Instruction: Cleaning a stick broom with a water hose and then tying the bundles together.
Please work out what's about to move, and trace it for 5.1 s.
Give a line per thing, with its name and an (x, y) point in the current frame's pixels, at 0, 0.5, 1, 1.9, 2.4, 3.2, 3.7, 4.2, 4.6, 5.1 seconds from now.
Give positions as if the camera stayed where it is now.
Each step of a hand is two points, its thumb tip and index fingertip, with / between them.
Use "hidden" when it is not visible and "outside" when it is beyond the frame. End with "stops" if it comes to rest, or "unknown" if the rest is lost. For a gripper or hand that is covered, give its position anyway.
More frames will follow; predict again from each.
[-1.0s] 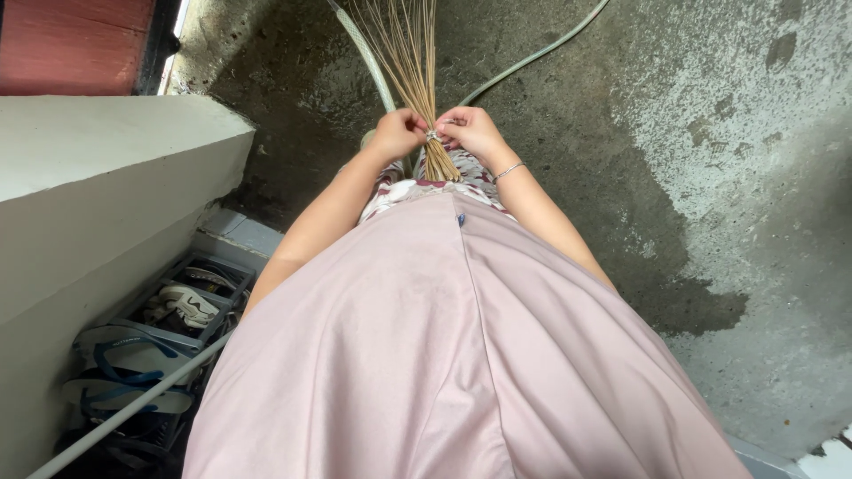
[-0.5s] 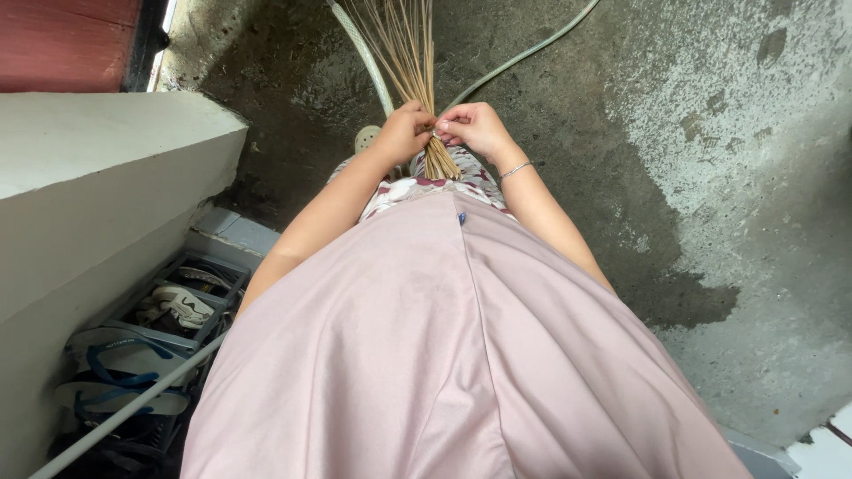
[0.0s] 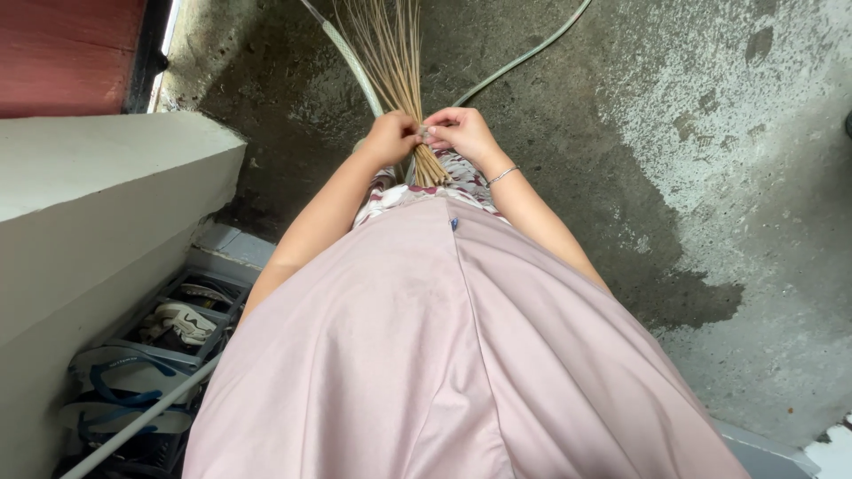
left hand: (419, 140)/(415, 134) (421, 130)/(419, 127) (420, 134)/(419, 136) (425, 124)/(424, 127) (427, 140)/(425, 137) (426, 141)/(419, 138) (420, 136)/(420, 137) (420, 142)/(423, 136) (422, 138)/(423, 129) (425, 136)/(422, 128)
right hand: (429, 127)/(425, 124) (424, 139)/(421, 135) (421, 137)/(423, 136) (424, 143)/(426, 143) (430, 143)/(434, 141) (427, 149)/(428, 147) (424, 140)/(423, 144) (426, 141)/(417, 137) stops

